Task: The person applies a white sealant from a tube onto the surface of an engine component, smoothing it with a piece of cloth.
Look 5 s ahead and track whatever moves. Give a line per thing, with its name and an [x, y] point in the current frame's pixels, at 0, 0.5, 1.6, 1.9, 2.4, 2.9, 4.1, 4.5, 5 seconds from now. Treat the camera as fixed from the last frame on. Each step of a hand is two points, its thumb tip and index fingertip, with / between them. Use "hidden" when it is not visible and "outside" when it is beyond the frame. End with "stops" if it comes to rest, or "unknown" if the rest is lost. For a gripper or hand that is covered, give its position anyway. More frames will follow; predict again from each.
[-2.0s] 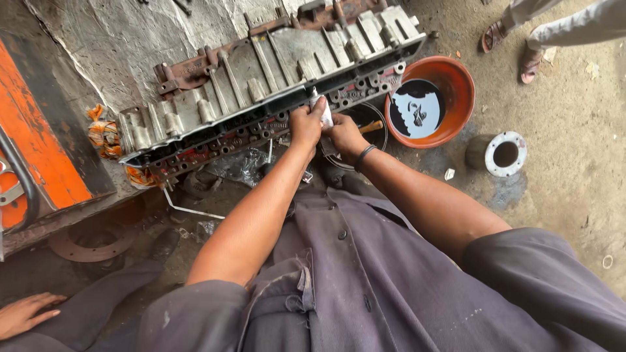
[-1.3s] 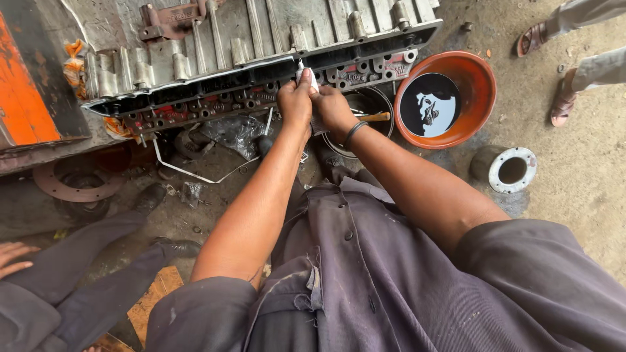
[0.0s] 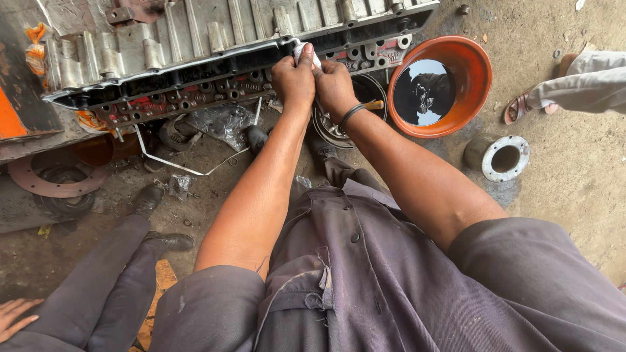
white sealant tube: [308, 59] [317, 55] [336, 50] [340, 47] [347, 44] [357, 42] [374, 39] [372, 45] [367, 73]
left hand: [308, 44]/[309, 73] [315, 42]/[315, 72] [336, 38]/[332, 68] [340, 36]/[335, 65] [347, 34]/[342, 64] [358, 32]/[354, 60] [376, 28]/[367, 56] [377, 33]/[370, 57] [373, 80]/[366, 82]
right hand: [310, 64]/[306, 73] [319, 62]/[314, 71] [339, 56]/[333, 65] [342, 55]/[337, 67] [350, 54]/[344, 64] [360, 50]/[355, 60] [378, 48]/[373, 58] [372, 56]/[369, 68] [369, 83]/[364, 86]

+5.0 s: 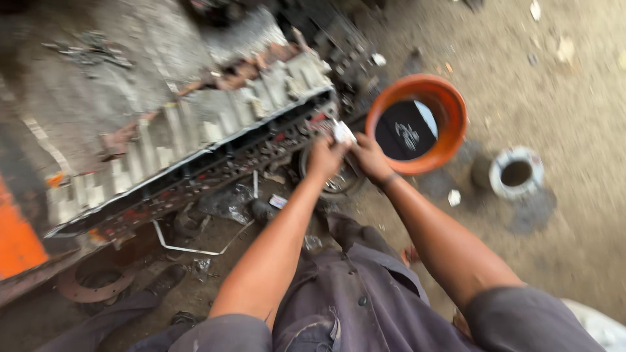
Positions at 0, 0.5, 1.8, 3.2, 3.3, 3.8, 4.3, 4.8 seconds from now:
white sealant tube: [343, 135] [320, 141] [308, 207] [345, 205] [341, 208] [339, 212] [345, 197] [337, 167]
left hand: [348, 141]/[345, 142] [252, 210]/[252, 211] [267, 270]/[274, 256] [269, 277]/[266, 260] [279, 273]/[277, 255] [344, 222]/[342, 217] [351, 202]/[348, 201] [335, 169]/[332, 171]
right hand: [348, 142]/[345, 145] [322, 148]/[328, 155] [305, 210]/[309, 213] [343, 211]/[343, 213] [341, 215]/[340, 216] [343, 226]/[337, 216] [350, 207]/[340, 204] [340, 177]/[335, 176]

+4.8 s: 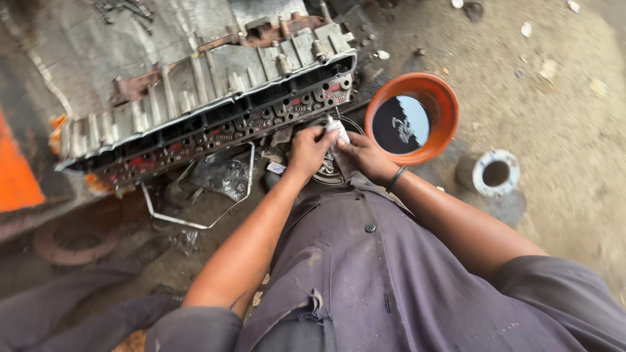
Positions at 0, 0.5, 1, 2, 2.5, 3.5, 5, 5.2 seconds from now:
white sealant tube: [337, 133] [358, 110] [351, 93] [349, 88] [349, 91] [346, 92] [332, 99] [328, 101]
left hand: [336, 133]/[332, 136] [360, 102]/[356, 111] [352, 81]/[353, 96] [351, 76]/[348, 96] [351, 79]/[349, 99] [348, 81]/[348, 99] [331, 88]/[332, 107] [328, 90]/[329, 108]
right hand: [340, 143]/[334, 144] [356, 114]/[349, 113] [350, 94]/[344, 99] [350, 92]/[347, 97] [350, 93]/[346, 99] [348, 94]/[345, 103] [333, 101]/[330, 107] [331, 104]/[328, 109]

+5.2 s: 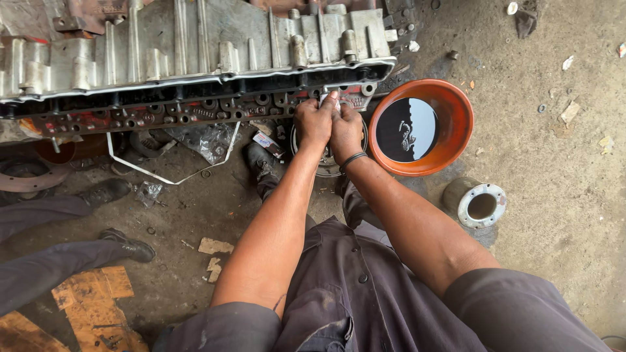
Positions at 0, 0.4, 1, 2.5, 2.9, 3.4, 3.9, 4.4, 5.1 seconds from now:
white sealant tube: [331, 104] [323, 105] [306, 106] [275, 112] [268, 114] [257, 119] [247, 119] [243, 156] [264, 189]
left hand: [334, 92]/[328, 112] [327, 92]/[319, 115] [309, 95]/[305, 116] [277, 100]/[270, 122] [269, 101]/[259, 124] [259, 107]/[250, 128] [251, 110]/[241, 130] [239, 151]/[235, 161] [278, 221]/[274, 208]
right hand: [332, 108]/[327, 112] [325, 106]/[317, 109] [309, 109]/[302, 113] [279, 115]/[271, 118] [272, 116]/[265, 119] [261, 121]/[253, 126] [252, 124]/[246, 130] [241, 165]/[240, 160] [271, 239]/[275, 214]

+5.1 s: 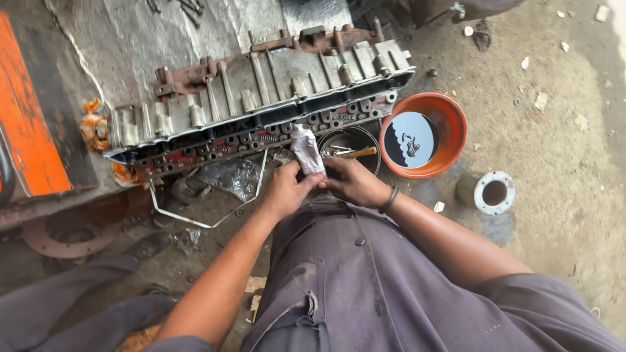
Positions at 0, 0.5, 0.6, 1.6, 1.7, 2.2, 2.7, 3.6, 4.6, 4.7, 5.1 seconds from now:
white sealant tube: [307, 153] [328, 174] [333, 180] [331, 215] [308, 216] [258, 213] [269, 189] [276, 162] [280, 160] [279, 159] [274, 160]
left hand: [319, 175]/[314, 171] [346, 204]/[338, 199] [353, 208]/[348, 205] [345, 230]/[334, 221] [326, 237]/[314, 228] [264, 240]/[256, 234] [276, 217]/[270, 210] [276, 155]/[278, 168] [280, 152]/[276, 169] [280, 151]/[275, 168] [273, 152]/[269, 172]
right hand: [318, 184]/[317, 170] [346, 206]/[354, 195] [353, 210]/[360, 200] [342, 245]/[338, 236] [321, 246]/[320, 237] [260, 241]/[262, 238] [267, 205]/[269, 199] [280, 164]/[273, 170] [283, 162]/[276, 167] [282, 163]/[276, 166] [278, 163]/[272, 168]

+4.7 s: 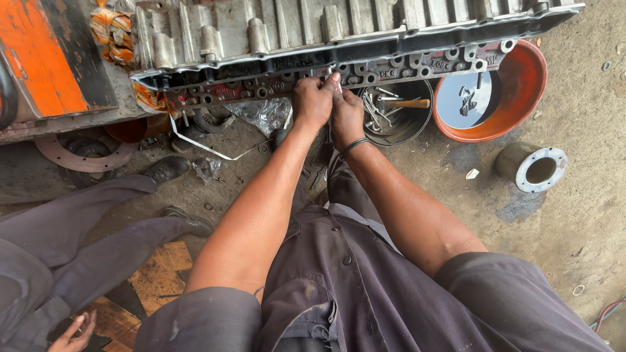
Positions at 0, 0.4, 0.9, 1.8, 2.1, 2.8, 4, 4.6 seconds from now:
white sealant tube: [333, 83] [326, 83] [319, 86] [310, 87] [307, 88] [299, 91] [283, 94] [268, 93]
left hand: [337, 72]/[325, 95] [329, 72]/[317, 99] [320, 73]/[311, 98] [313, 73]/[302, 98] [312, 78]/[301, 100] [302, 81]/[291, 105] [285, 83]/[275, 107] [271, 83]/[264, 108]
right hand: [336, 88]/[325, 92] [330, 87]/[320, 94] [323, 89]/[313, 95] [314, 88]/[306, 99] [311, 93]/[301, 100] [302, 95]/[294, 103] [288, 95]/[277, 102] [276, 98]/[266, 104]

